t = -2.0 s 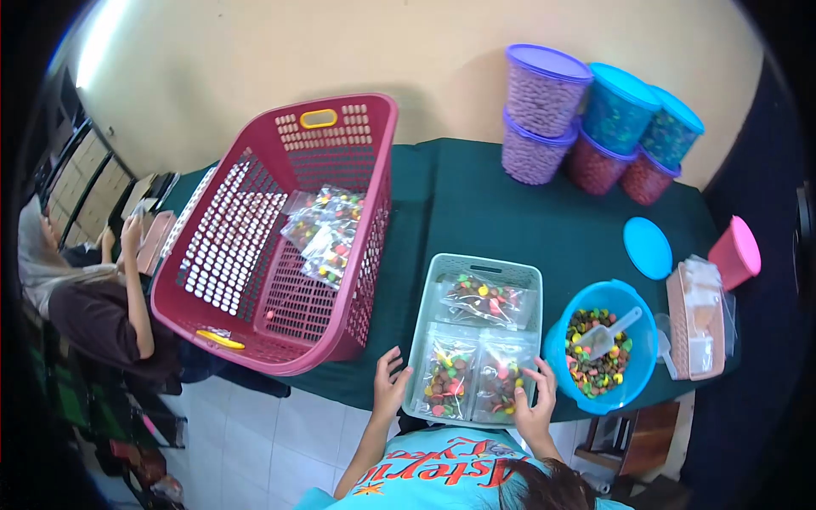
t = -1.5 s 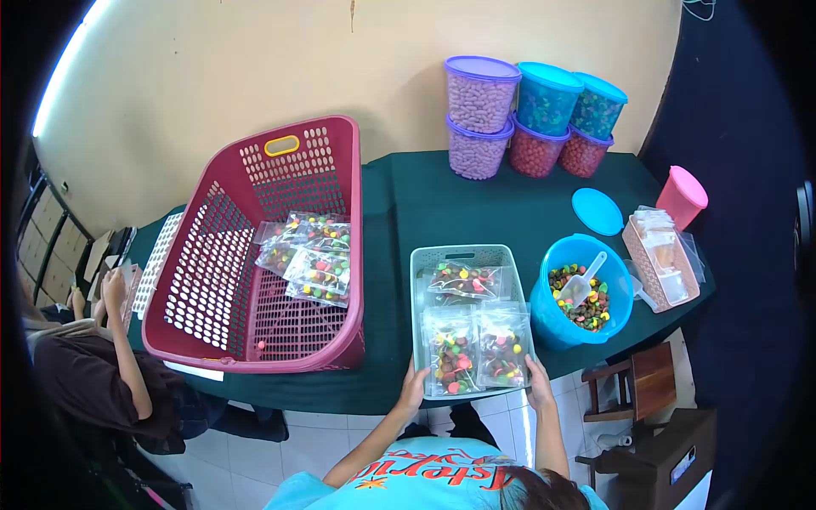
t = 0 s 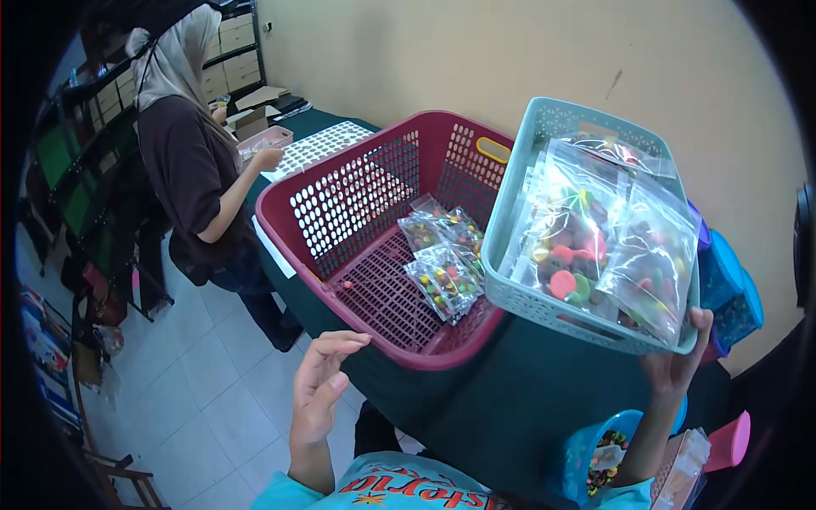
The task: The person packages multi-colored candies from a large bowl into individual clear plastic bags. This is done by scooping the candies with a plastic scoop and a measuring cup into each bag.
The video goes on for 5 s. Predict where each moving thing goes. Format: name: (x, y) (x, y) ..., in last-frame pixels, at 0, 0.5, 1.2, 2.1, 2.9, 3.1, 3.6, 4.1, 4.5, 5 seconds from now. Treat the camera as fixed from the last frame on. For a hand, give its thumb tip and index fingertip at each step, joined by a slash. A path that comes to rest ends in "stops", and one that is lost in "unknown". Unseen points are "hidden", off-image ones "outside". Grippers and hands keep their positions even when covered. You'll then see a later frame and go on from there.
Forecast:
pale green plastic tray: (593, 227) (527, 135) (467, 135) (558, 358) (518, 412) (525, 413) (548, 404) stops
pile of filled candy bags: (603, 236) (532, 188) (410, 275) (410, 275) hidden hidden hidden hidden hidden hidden
left hand: (343, 383)/(359, 346) (245, 261)/(255, 263) (250, 230)/(253, 233) (263, 261)/(272, 265) (484, 472)/(504, 446) (487, 473)/(508, 448) (516, 461)/(521, 444) (668, 480)/(651, 480) outside outside
right hand: (695, 304)/(662, 273) (552, 192)/(583, 166) (480, 224)/(474, 178) (577, 455)/(589, 448) outside outside outside outside outside/(669, 503) (658, 509)/(669, 500)

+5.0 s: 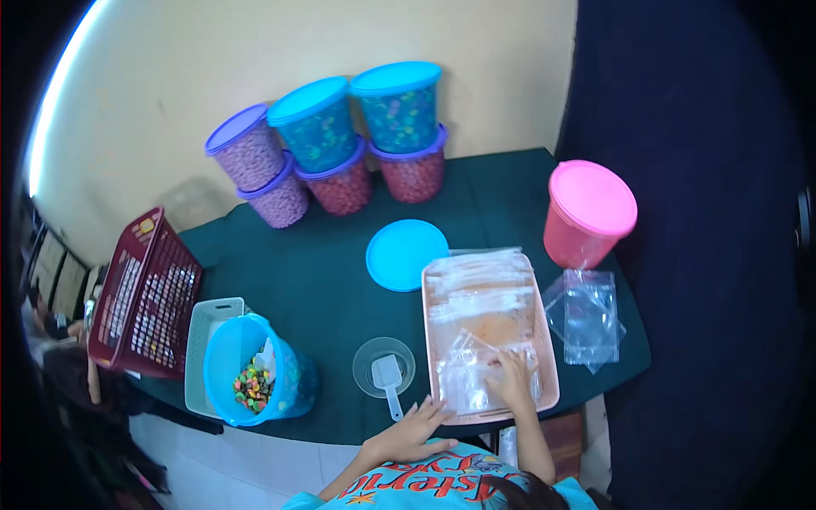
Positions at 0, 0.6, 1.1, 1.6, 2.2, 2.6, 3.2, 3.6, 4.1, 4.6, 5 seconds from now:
clear zip bag: (485, 376) (420, 396) (213, 437) (207, 446) (236, 449) (234, 432) (191, 383) (206, 367) (204, 383) (198, 395) (196, 424)
left hand: (453, 443)/(448, 408) (279, 434)/(296, 404) (171, 425)/(207, 397) (181, 431)/(220, 413) (201, 450)/(237, 418) (217, 460)/(233, 416) (177, 390)/(174, 384) (186, 374)/(177, 353) (226, 411)/(214, 378) (225, 416)/(202, 380) (228, 436)/(194, 401)
right hand: (484, 382)/(491, 364) (451, 368)/(446, 369) (233, 428)/(234, 419) (206, 429)/(189, 406) (240, 444)/(228, 442) (249, 431)/(240, 429) (209, 377)/(210, 376) (216, 380)/(221, 380) (216, 395)/(221, 394) (209, 403)/(208, 390) (207, 413)/(203, 405)

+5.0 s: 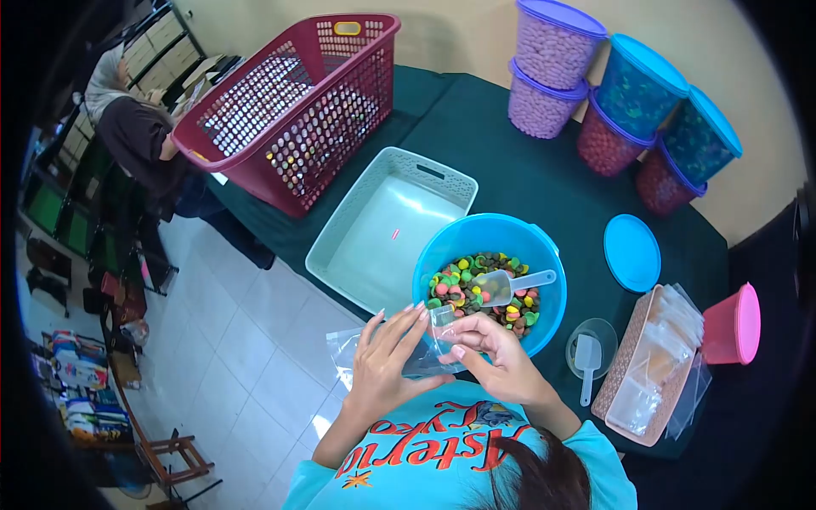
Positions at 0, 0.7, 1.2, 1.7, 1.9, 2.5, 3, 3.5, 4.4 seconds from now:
clear zip bag: (402, 348) (396, 342) (396, 297) (397, 274) (397, 281) (399, 320) (422, 339) (453, 307) (506, 278)
translucent plastic scoop: (506, 286) (498, 290) (470, 260) (457, 279) (466, 303) (496, 331) (497, 308) (479, 283) (545, 253)
left hand: (447, 379)/(428, 315) (396, 383)/(399, 301) (370, 332)/(417, 267) (368, 303)/(422, 255) (372, 317)/(419, 258) (408, 365)/(403, 284) (433, 373)/(416, 306) (450, 348)/(446, 269) (508, 313)/(522, 234)
right hand: (456, 348)/(448, 330) (517, 294)/(515, 279) (499, 269)/(489, 251) (482, 276)/(472, 270) (487, 300)/(478, 293) (510, 317)/(515, 319) (511, 284)/(512, 292) (503, 275)/(524, 280) (580, 257)/(591, 258)

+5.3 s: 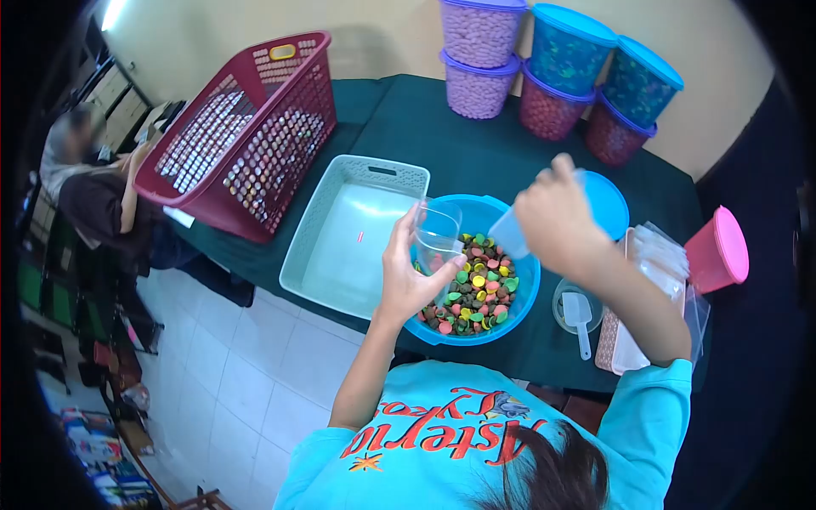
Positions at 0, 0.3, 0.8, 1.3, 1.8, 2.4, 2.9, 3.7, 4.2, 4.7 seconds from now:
clear zip bag: (436, 245) (433, 250) (437, 247) (440, 253) (439, 254) (425, 240) (426, 248) (417, 246) (434, 259) (451, 257)
translucent plastic scoop: (513, 232) (464, 261) (467, 259) (470, 257) (473, 255) (477, 290) (475, 299) (478, 288) (505, 227) (496, 215)
left hand: (458, 260)/(422, 204) (455, 263)/(417, 208) (456, 265)/(421, 210) (454, 276)/(427, 210) (448, 283)/(421, 209) (446, 265)/(401, 201) (446, 264)/(411, 212) (437, 254)/(402, 214) (456, 278)/(429, 222) (464, 287)/(446, 228)
right hand: (540, 226)/(541, 223) (461, 244)/(462, 243) (448, 254)/(440, 252) (461, 249)/(448, 242) (488, 258)/(481, 256) (499, 282)/(474, 275) (493, 292)/(477, 286) (480, 265)/(479, 267) (515, 201)/(515, 206) (518, 186)/(526, 186)

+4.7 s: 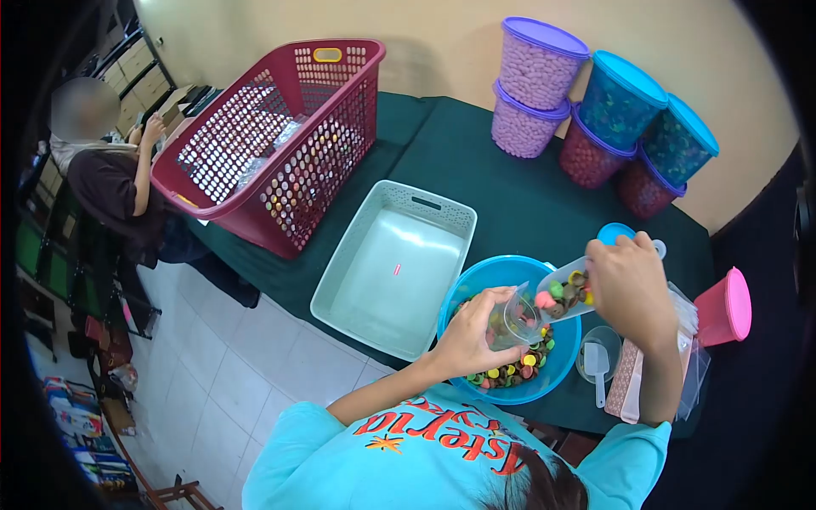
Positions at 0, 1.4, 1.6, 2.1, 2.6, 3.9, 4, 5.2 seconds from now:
clear zip bag: (514, 321) (478, 292) (482, 292) (484, 293) (504, 291) (504, 293) (497, 289) (504, 309)
translucent plastic scoop: (569, 292) (522, 365) (512, 366) (493, 358) (507, 362) (567, 271) (570, 297) (601, 361)
left hand: (521, 350)/(513, 293) (490, 307)/(455, 261) (495, 310)/(464, 264) (497, 316)/(469, 267) (505, 319)/(491, 267) (507, 324)/(486, 267) (503, 320)/(478, 265) (480, 299)/(482, 260)
right hand: (593, 268)/(600, 269) (541, 343)/(518, 342) (531, 346)/(512, 342) (519, 341)/(503, 329) (524, 343)/(513, 344) (583, 256)/(582, 253) (588, 283)/(588, 271) (600, 382)/(618, 371)

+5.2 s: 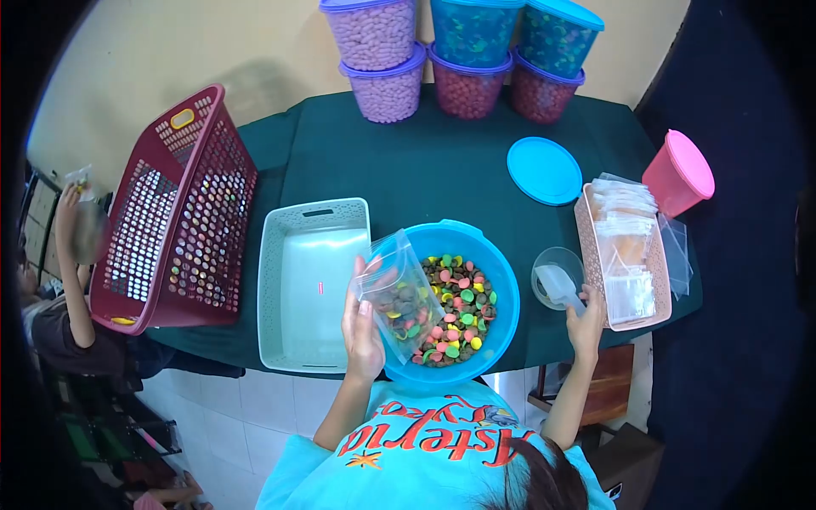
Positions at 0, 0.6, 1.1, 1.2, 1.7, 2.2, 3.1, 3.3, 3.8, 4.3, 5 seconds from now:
clear zip bag: (400, 297) (490, 348) (475, 371) (475, 368) (477, 357) (461, 361) (476, 374) (477, 383) (496, 439) (462, 493) outside
left hand: (365, 302)/(360, 257) (469, 375)/(472, 344) (460, 393)/(454, 374) (465, 396)/(457, 374) (464, 378)/(461, 361) (448, 360)/(449, 356) (473, 381)/(470, 372) (477, 387)/(471, 379) (473, 461)/(490, 462) (468, 505)/(465, 503) outside/(276, 508)
right hand: (570, 307)/(584, 288) (491, 364)/(497, 309) (500, 354)/(492, 345) (498, 349)/(493, 344) (499, 346)/(495, 341) (479, 358)/(477, 348) (475, 367)/(482, 362) (476, 381)/(483, 377) (532, 427)/(538, 431) (498, 482)/(500, 491) (300, 497)/(286, 501)

